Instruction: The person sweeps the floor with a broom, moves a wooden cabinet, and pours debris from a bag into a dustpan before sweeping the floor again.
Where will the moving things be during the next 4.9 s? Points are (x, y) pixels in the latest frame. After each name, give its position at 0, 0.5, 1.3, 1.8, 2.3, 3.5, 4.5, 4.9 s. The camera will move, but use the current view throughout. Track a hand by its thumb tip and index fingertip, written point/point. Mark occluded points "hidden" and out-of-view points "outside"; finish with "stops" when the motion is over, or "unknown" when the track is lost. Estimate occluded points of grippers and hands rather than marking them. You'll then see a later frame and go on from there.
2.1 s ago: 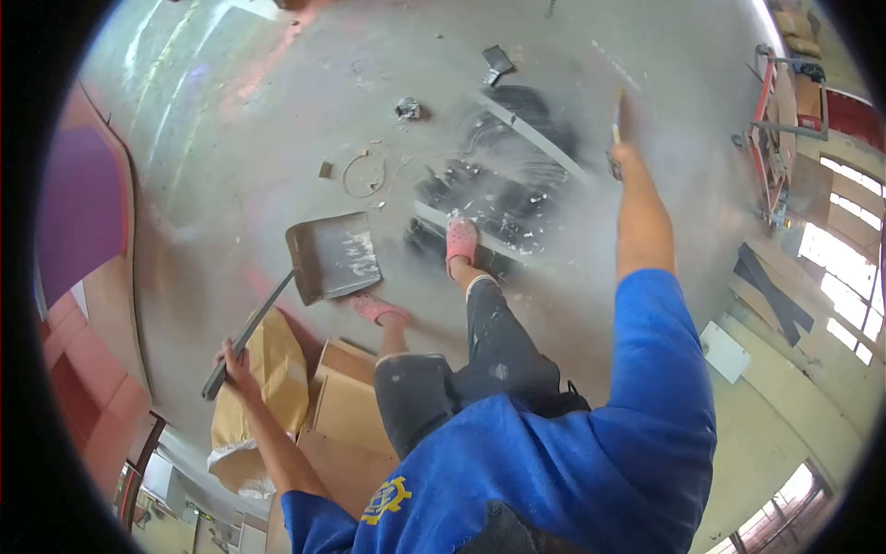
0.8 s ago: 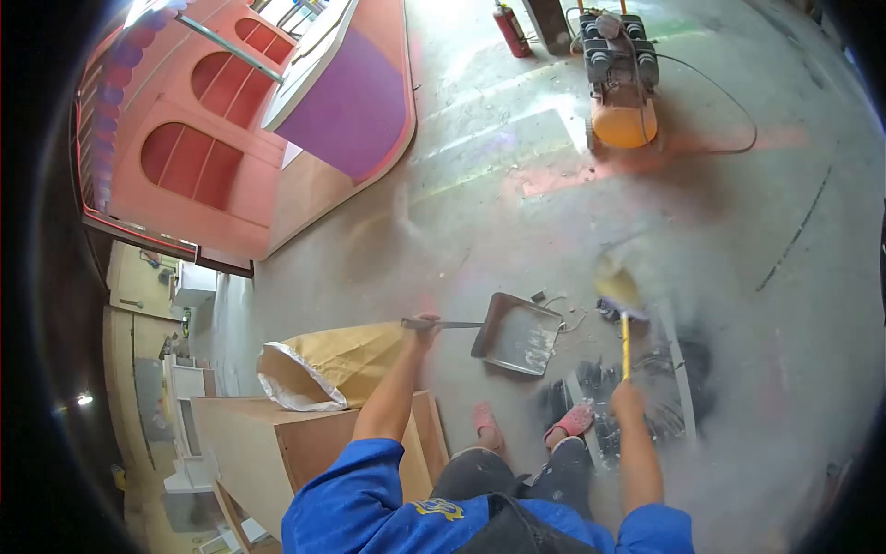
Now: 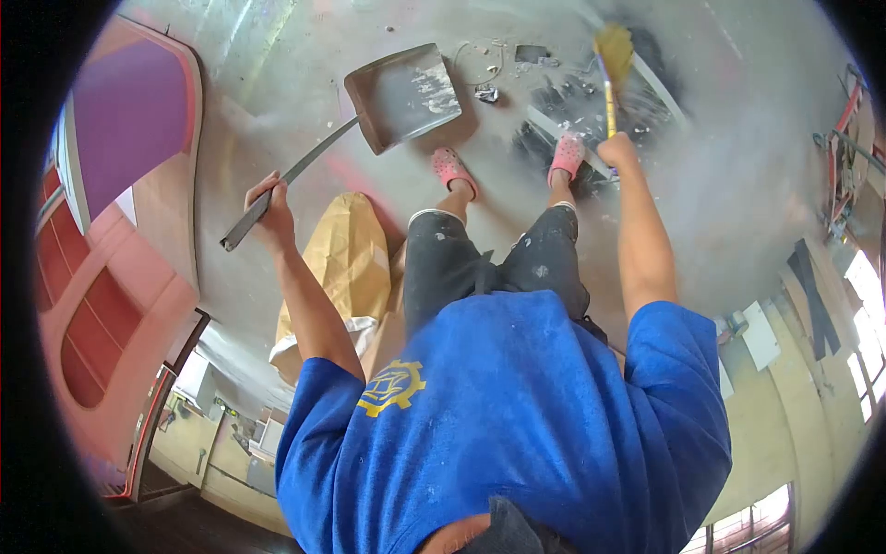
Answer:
yellow-handled broom: (609, 91) (446, 16) outside (541, 24) (685, 97) (479, 157) (437, 75) (344, 82)
long-handled metal dustpan: (400, 100) (316, 127) (379, 95) (441, 67) (405, 71) (313, 52) (280, 65) (260, 65)
crumpled silvery scrap: (486, 94) (486, 94) (486, 94) (486, 78) (497, 88) (497, 88) (295, 60) (262, 59)
small dark flat scrap: (530, 54) (530, 54) (530, 54) (484, 56) (485, 57) (485, 57) hidden hidden
thin wire loop: (478, 64) (478, 64) (478, 64) (485, 20) hidden (378, 71) hidden hidden
left hand: (280, 183)/(276, 181) (254, 212)/(252, 210) (309, 216)/(309, 212) (327, 166)/(324, 162) (240, 186)/(237, 181) (250, 40)/(254, 36) (237, 79)/(234, 77) (236, 83)/(233, 81)
right hand: (605, 146)/(610, 146) (511, 91)/(514, 77) outside (635, 85)/(625, 74) (679, 143)/(683, 142) (448, 192)/(454, 196) (420, 130)/(430, 129) (353, 207)/(370, 182)

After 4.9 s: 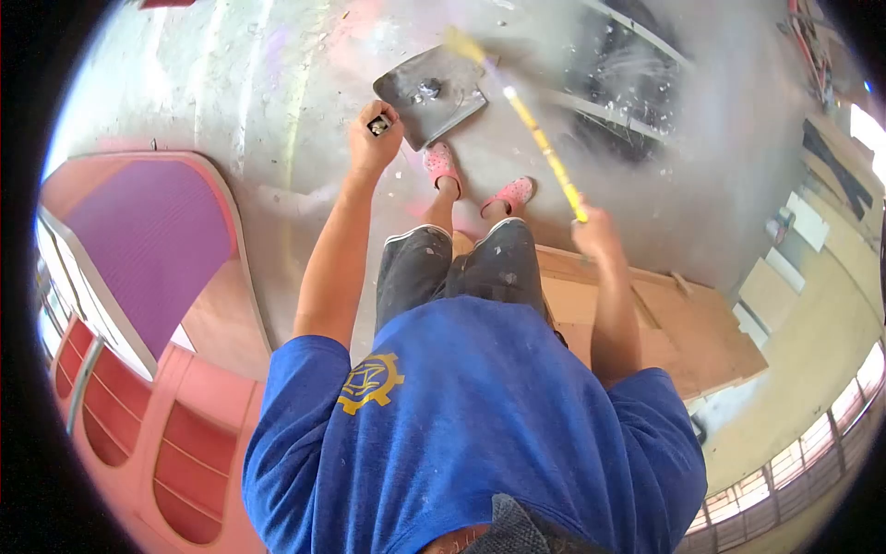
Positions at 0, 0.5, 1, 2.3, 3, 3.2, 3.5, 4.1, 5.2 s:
yellow-handled broom: (518, 105) (480, 112) (464, 24) outside (500, 19) (466, 3) (527, 78) (573, 89) (486, 109)
long-handled metal dustpan: (428, 96) (391, 100) (368, 125) (518, 146) (540, 169) (537, 165) (537, 167) (569, 199) (597, 239)
crumpled silvery scrap: (429, 89) (394, 90) (357, 144) (529, 154) hidden hidden hidden (568, 196) hidden
left hand: (394, 122)/(390, 119) (379, 139)/(374, 136) (336, 171)/(337, 172) (520, 222)/(524, 228) (554, 226)/(557, 231) (570, 231)/(573, 234) (551, 209)/(553, 212) (582, 234)/(583, 236) (626, 263)/(629, 265)
right hand: (581, 217)/(581, 192) (543, 179)/(541, 168) (596, 123)/(588, 102) outside (606, 2)/outside outside (600, 46)/(590, 44) (643, 78)/(631, 71) (544, 60)/(534, 58)

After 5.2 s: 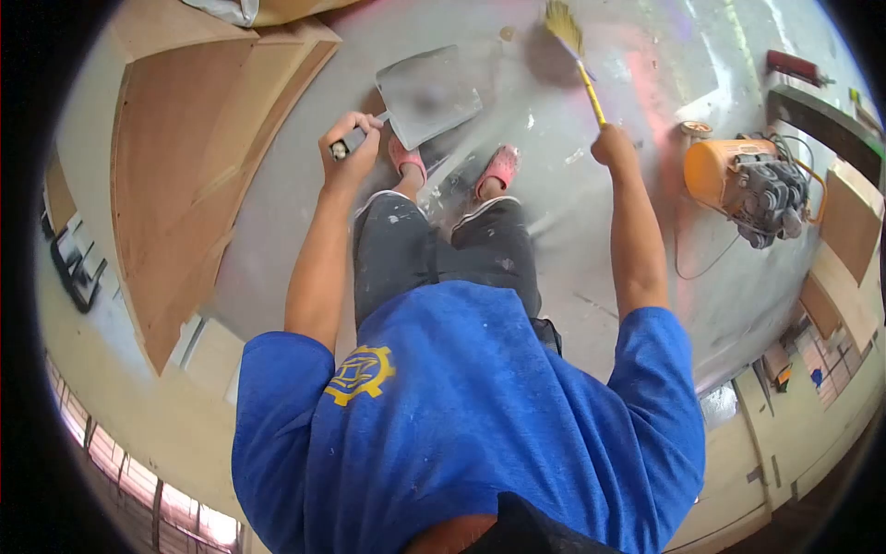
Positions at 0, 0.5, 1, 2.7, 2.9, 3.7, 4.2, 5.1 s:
yellow-handled broom: (586, 76) (563, 100) (479, 176) hidden outside outside (738, 76) (838, 93)
long-handled metal dustpan: (428, 96) (448, 125) (386, 145) hidden hidden hidden hidden hidden
left hand: (369, 128)/(368, 130) (405, 135)/(402, 136) (386, 169)/(387, 171) unknown
right hand: (601, 148)/(600, 142) (606, 202)/(602, 182) (560, 287)/(559, 262) unknown

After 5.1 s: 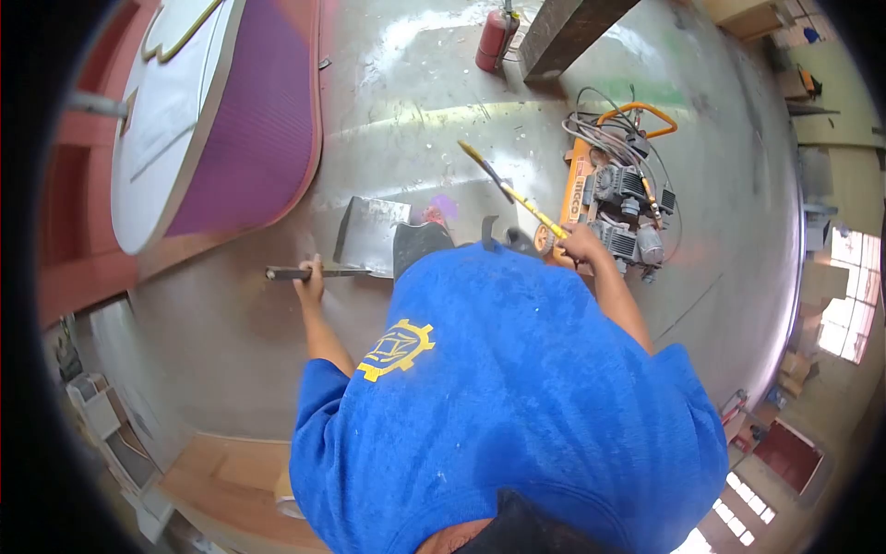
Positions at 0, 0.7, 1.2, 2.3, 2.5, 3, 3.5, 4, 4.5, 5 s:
yellow-handled broom: (511, 193) (476, 15) outside outside outside outside outside outside hidden hidden
long-handled metal dustpan: (371, 238) (374, 126) outside hidden hidden hidden hidden hidden hidden hidden
left hand: (318, 259)/(319, 270) (343, 199)/(341, 206) outside unknown
right hand: (561, 244)/(559, 229) (526, 35)/(522, 37) outside outside outside outside outside outside unknown

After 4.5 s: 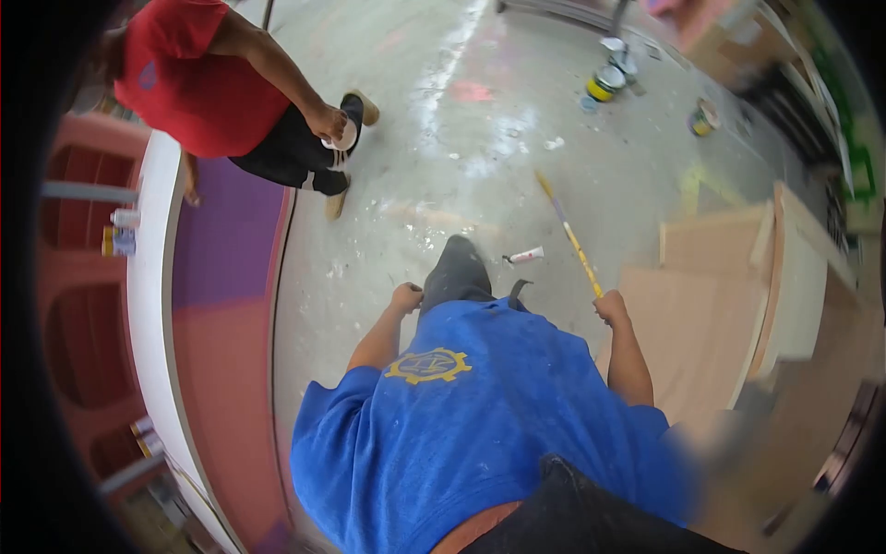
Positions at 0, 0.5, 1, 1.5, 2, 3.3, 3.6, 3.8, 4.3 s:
yellow-handled broom: (570, 234) (538, 97) outside outside outside outside outside outside outside
left hand: (426, 293)/(423, 292) outside outside outside outside outside outside outside outside
right hand: (596, 303)/(601, 308) (573, 138)/(579, 144) (503, 12)/(510, 15) outside outside outside outside outside outside

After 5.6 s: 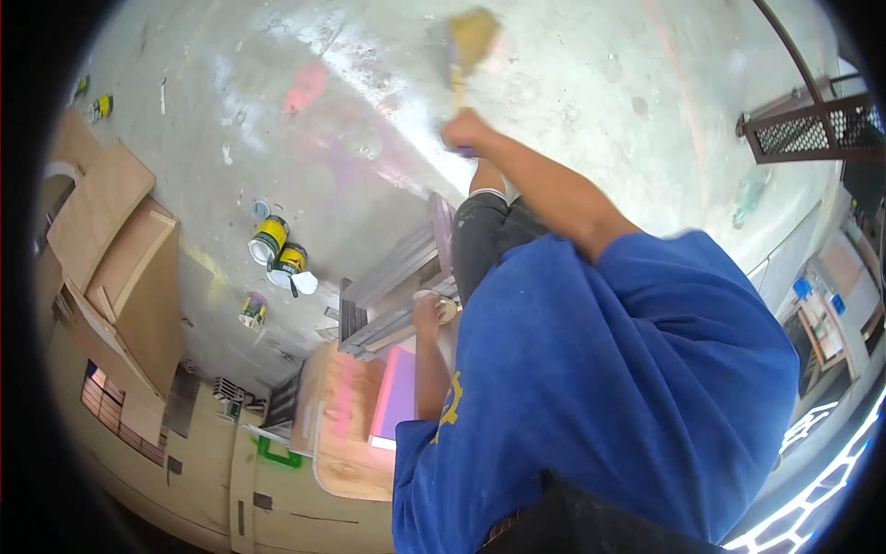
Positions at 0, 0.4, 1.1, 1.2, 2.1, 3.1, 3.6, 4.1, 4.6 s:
yellow-handled broom: (458, 83) (496, 47) (656, 50) outside hidden outside outside outside hidden
left hand: (431, 293)/(433, 292) (459, 256)/(455, 250) (460, 110)/(457, 110) (454, 61)/(450, 64) outside outside outside outside unknown
right hand: (462, 139)/(461, 140) (557, 136)/(555, 114) (640, 77)/(640, 78) outside/(574, 5) outside outside outside outside unknown

